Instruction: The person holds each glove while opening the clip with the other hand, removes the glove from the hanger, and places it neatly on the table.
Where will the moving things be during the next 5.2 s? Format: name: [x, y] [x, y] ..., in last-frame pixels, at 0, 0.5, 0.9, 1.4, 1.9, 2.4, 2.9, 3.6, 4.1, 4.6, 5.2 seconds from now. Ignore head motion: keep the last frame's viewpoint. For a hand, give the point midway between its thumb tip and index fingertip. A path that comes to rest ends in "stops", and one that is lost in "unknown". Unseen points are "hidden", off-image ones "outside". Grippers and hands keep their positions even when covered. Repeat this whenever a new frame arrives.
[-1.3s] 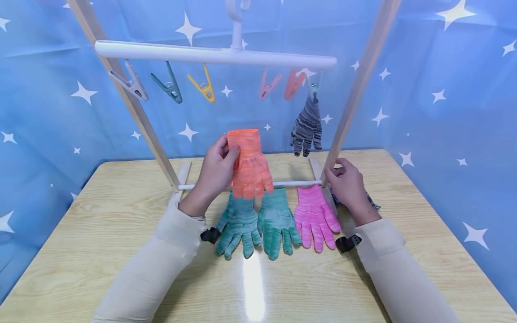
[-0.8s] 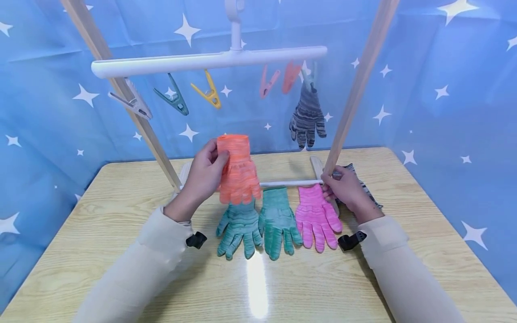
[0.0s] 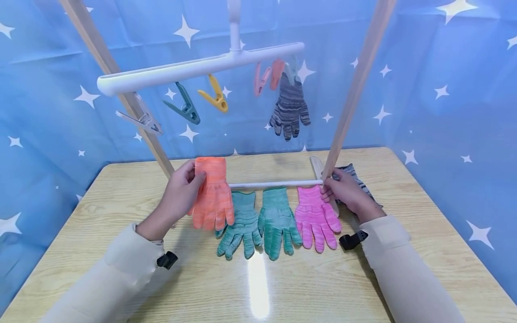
orange glove: [212, 194] [195, 204] [196, 222] [193, 225] [195, 229] [196, 232] [196, 232] [209, 239] stops
gray-black striped glove: [289, 108] [289, 108] [289, 108] [289, 108] [289, 108] [289, 108] [289, 108] [289, 108] [289, 108] [289, 108] [282, 99]
left hand: [212, 168] [200, 177] [203, 192] [200, 199] [201, 204] [200, 209] [202, 203] [212, 190] [247, 154] [270, 121] [275, 102]

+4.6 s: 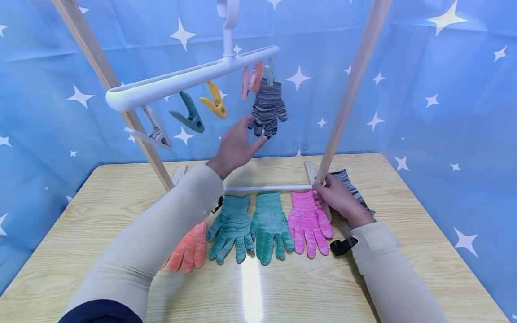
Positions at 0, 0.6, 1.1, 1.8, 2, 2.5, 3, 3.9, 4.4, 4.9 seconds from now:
gray-black striped glove: [269, 108] [273, 104] [275, 105] [287, 112] [290, 116] [308, 126] [314, 140] [290, 158] [284, 156] [283, 164]
white clip hanger: [225, 66] [225, 66] [225, 66] [226, 65] [225, 65] [224, 63] [227, 63] [213, 62] [212, 61] [209, 62]
left hand: [266, 127] [271, 108] [273, 102] [285, 100] [289, 101] [314, 115] [328, 118] [310, 142] [301, 150] [301, 161]

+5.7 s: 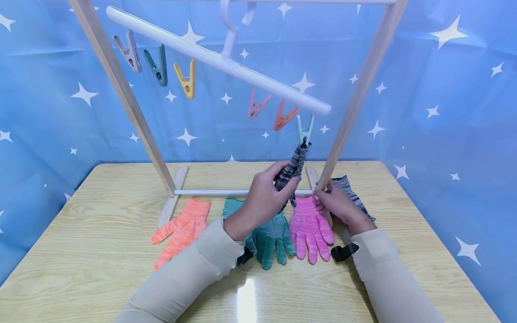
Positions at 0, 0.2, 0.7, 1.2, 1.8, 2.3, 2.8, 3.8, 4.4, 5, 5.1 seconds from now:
white clip hanger: [223, 64] [224, 63] [223, 63] [224, 63] [221, 63] [218, 62] [219, 63] [232, 66] [240, 67] stops
pale mint clip: [305, 129] [305, 129] [305, 129] [305, 129] [304, 130] [302, 132] [299, 131] [302, 116] [312, 88] stops
right hand: [323, 186] [323, 186] [334, 181] [331, 145] [309, 127] [307, 133] [315, 135] [318, 115] [345, 146] [326, 188] [326, 189]

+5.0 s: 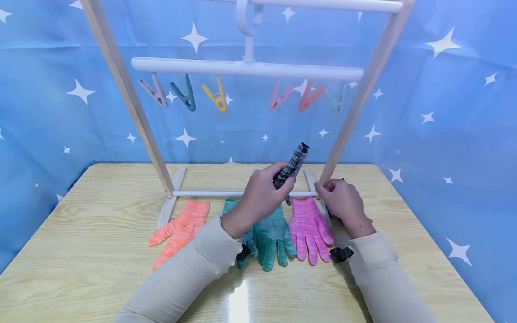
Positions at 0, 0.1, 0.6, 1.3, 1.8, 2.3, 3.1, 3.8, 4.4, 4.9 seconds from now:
gray-black striped glove: [291, 168] [292, 168] [292, 169] [279, 167] [248, 177] [217, 185] [169, 194] [144, 196] [141, 196] [146, 201]
left hand: [301, 173] [302, 173] [302, 173] [289, 166] [260, 177] [233, 183] [175, 187] [143, 179] [146, 176] [157, 182]

